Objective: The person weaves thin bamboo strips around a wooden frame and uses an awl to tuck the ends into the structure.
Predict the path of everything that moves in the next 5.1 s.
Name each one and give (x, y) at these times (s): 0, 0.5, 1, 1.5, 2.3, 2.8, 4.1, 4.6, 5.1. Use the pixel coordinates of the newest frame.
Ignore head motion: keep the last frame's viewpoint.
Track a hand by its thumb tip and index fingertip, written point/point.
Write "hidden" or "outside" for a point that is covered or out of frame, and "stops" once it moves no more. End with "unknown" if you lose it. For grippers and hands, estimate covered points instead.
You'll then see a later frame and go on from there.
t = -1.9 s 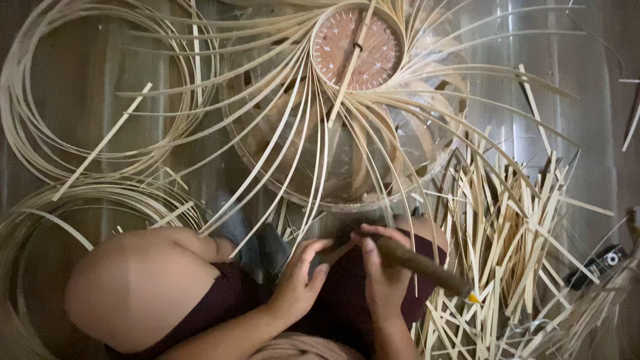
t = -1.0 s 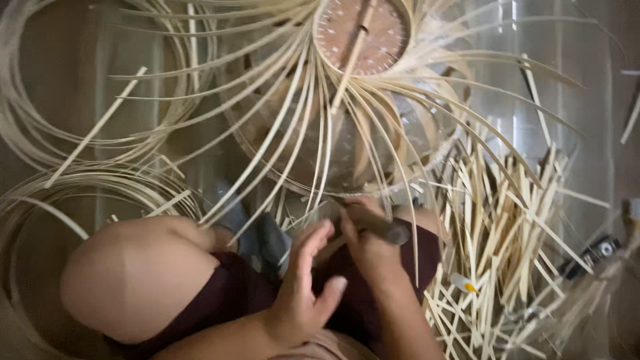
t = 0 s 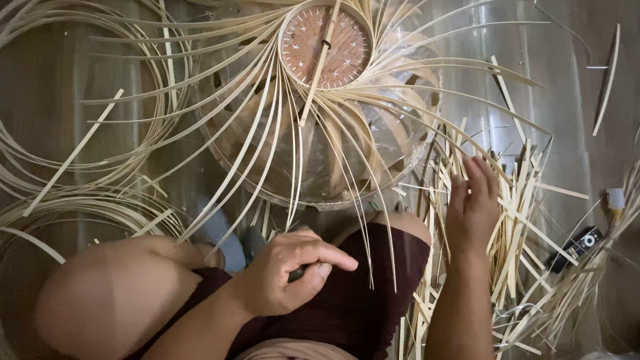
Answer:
wooden-handled awl knife: (297, 270) (289, 261) (277, 250) (273, 245) (318, 263) (367, 220) (370, 200) (344, 224) (332, 219)
left hand: (324, 270)/(346, 265) (313, 255)/(333, 251) (301, 232)/(316, 228) (295, 225)/(308, 220) (348, 259)/(356, 251) (313, 237)/(317, 213) (311, 247)/(314, 211) (372, 243)/(390, 220) (359, 208)/(372, 202)
right hand: (456, 178)/(462, 165) (395, 208)/(390, 203) (349, 202)/(354, 199) (340, 202)/(344, 201) (325, 232)/(327, 218) (336, 219)/(335, 205) (342, 204)/(347, 196) (340, 214)/(337, 204) (456, 175)/(493, 153)

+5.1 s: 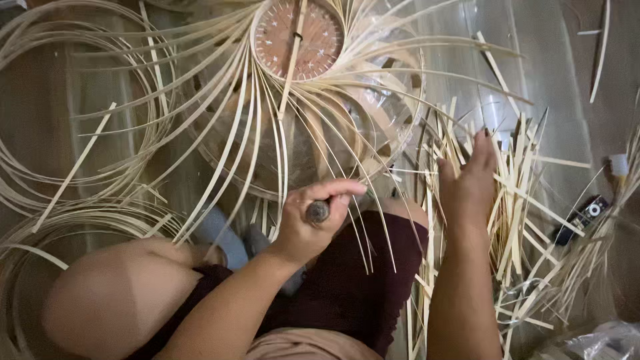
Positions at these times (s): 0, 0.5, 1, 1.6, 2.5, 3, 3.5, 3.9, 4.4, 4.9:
wooden-handled awl knife: (317, 212) (307, 212) (306, 211) (341, 229) (388, 220) (500, 307) (435, 230) (415, 219) (405, 227) (405, 203)
left hand: (342, 199)/(354, 192) (334, 190)/(343, 182) (333, 188)/(341, 179) (375, 221)/(393, 210) (307, 241)/(311, 236) (315, 236)/(318, 208) (333, 252)/(332, 214) (318, 232)/(319, 195) (308, 232)/(323, 195) (317, 232)/(304, 202)
right hand: (441, 160)/(474, 135) (349, 192)/(350, 187) (349, 191)/(350, 188) (347, 201)/(349, 194) (336, 232)/(337, 224) (466, 278)/(453, 277) (392, 208)/(389, 210) (368, 205)/(370, 205) (357, 207)/(359, 210) (380, 200)/(376, 193)

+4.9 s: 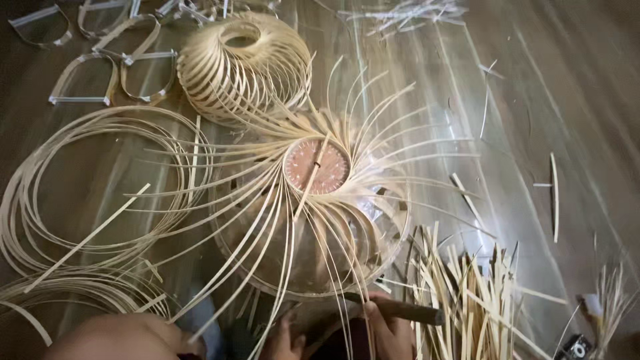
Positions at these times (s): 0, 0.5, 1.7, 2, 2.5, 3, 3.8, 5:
wooden-handled awl knife: (392, 308) (354, 319) (276, 329) (273, 327) (276, 328) (326, 346) (384, 314) (311, 323)
round woven bamboo frame with wooden disc: (313, 198) (310, 190) (301, 192) stops
left hand: (304, 330)/(296, 296) (273, 299)/(270, 283) (305, 319)/(313, 315) (300, 311)/(306, 306) (302, 311)/(309, 306) (357, 352)/(358, 335) outside (344, 321)/(353, 313)
right hand: (369, 302)/(366, 295) (331, 311)/(330, 307) (350, 291)/(349, 287) (322, 284)/(325, 280) (319, 283)/(322, 280) (303, 321)/(304, 301) (356, 304)/(358, 296) (416, 257)/(433, 241)

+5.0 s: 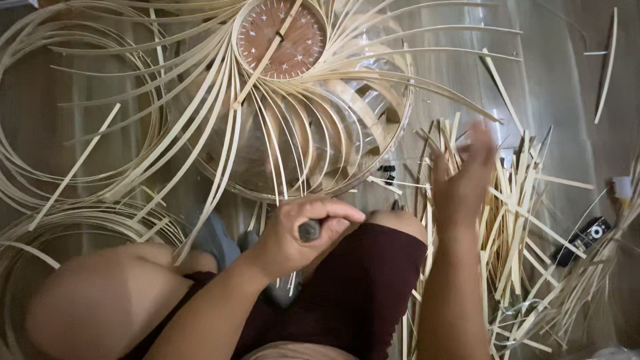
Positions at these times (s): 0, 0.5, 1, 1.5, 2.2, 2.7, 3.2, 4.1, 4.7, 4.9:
wooden-handled awl knife: (309, 231) (302, 237) (304, 239) (294, 225) (289, 220) (336, 249) (429, 200) (387, 193) (361, 213) (332, 208)
left hand: (348, 226)/(357, 217) (343, 229)/(351, 223) (342, 232)/(352, 227) (329, 219)/(338, 213) (323, 203)/(322, 194) (372, 240)/(380, 230) (343, 208)/(337, 166) (307, 215)/(311, 191) (394, 218)/(401, 195) (373, 203)/(382, 198)
right hand: (440, 151)/(462, 128) (420, 133)/(437, 99) (420, 115)/(429, 107) (363, 187)/(359, 189) (349, 184)/(349, 185) (349, 181)/(351, 178) (405, 195)/(399, 191) (361, 191)/(365, 183) (350, 211)/(352, 192) (427, 158)/(454, 134)

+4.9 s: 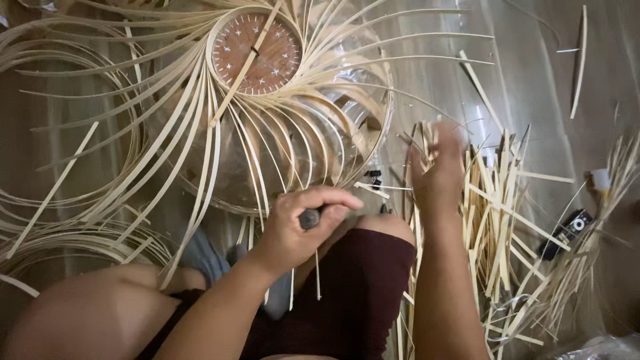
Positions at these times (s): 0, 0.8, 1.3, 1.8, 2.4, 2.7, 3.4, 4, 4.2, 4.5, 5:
wooden-handled awl knife: (309, 218) (297, 212) (298, 213) (368, 246) (405, 203) (435, 175) (338, 195) (386, 229) (357, 233) (329, 229) (329, 230)
round woven bamboo frame with wooden disc: (267, 98) (267, 98) (267, 98) (267, 98) (267, 98) (267, 98) (262, 83) (240, 83) (248, 91) stops
left hand: (350, 211)/(359, 205) (330, 192)/(336, 184) (333, 195)/(341, 186) (399, 243)/(409, 233) (259, 206)/(249, 181) (275, 201)/(248, 168) (225, 163)/(171, 120) (197, 193)/(188, 168) (187, 241)/(182, 215) (168, 272)/(161, 242) (71, 238)/(46, 189)
right hand: (405, 159)/(429, 135) (351, 177)/(354, 174) (349, 174)/(352, 173) (362, 175)/(372, 165) (381, 187)/(375, 193) (418, 163)/(410, 168) (326, 194)/(321, 190) (350, 231)/(352, 224) (327, 234)/(333, 216) (302, 232)/(309, 216) (295, 228)/(301, 214)

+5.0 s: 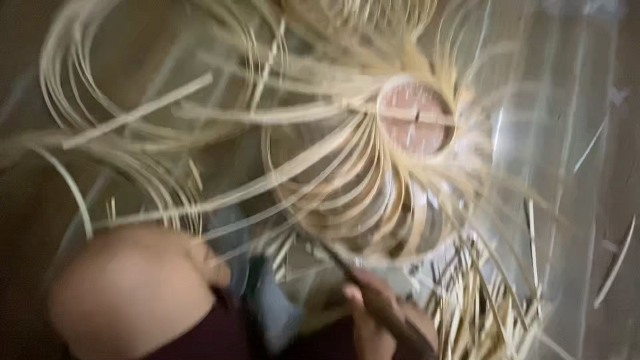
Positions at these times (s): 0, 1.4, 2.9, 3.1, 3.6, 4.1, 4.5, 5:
wooden-handled awl knife: (378, 302) hidden (314, 307) (287, 272) (310, 292) (354, 317) (384, 327) (389, 320)
left hand: (332, 230)/(349, 187) (343, 357)/(361, 310) (340, 290)/(348, 275) (324, 261)/(332, 246) (345, 288)/(355, 274) (360, 352)/(376, 302) (309, 277)/(318, 256) (299, 265)/(309, 248)
right hand: (346, 283)/(356, 274) (305, 259)/(305, 255) (335, 263)/(341, 265) (338, 265)/(344, 266) (336, 263)/(342, 262) (326, 286)/(334, 270) (357, 308)/(365, 299) (364, 308)/(373, 295)

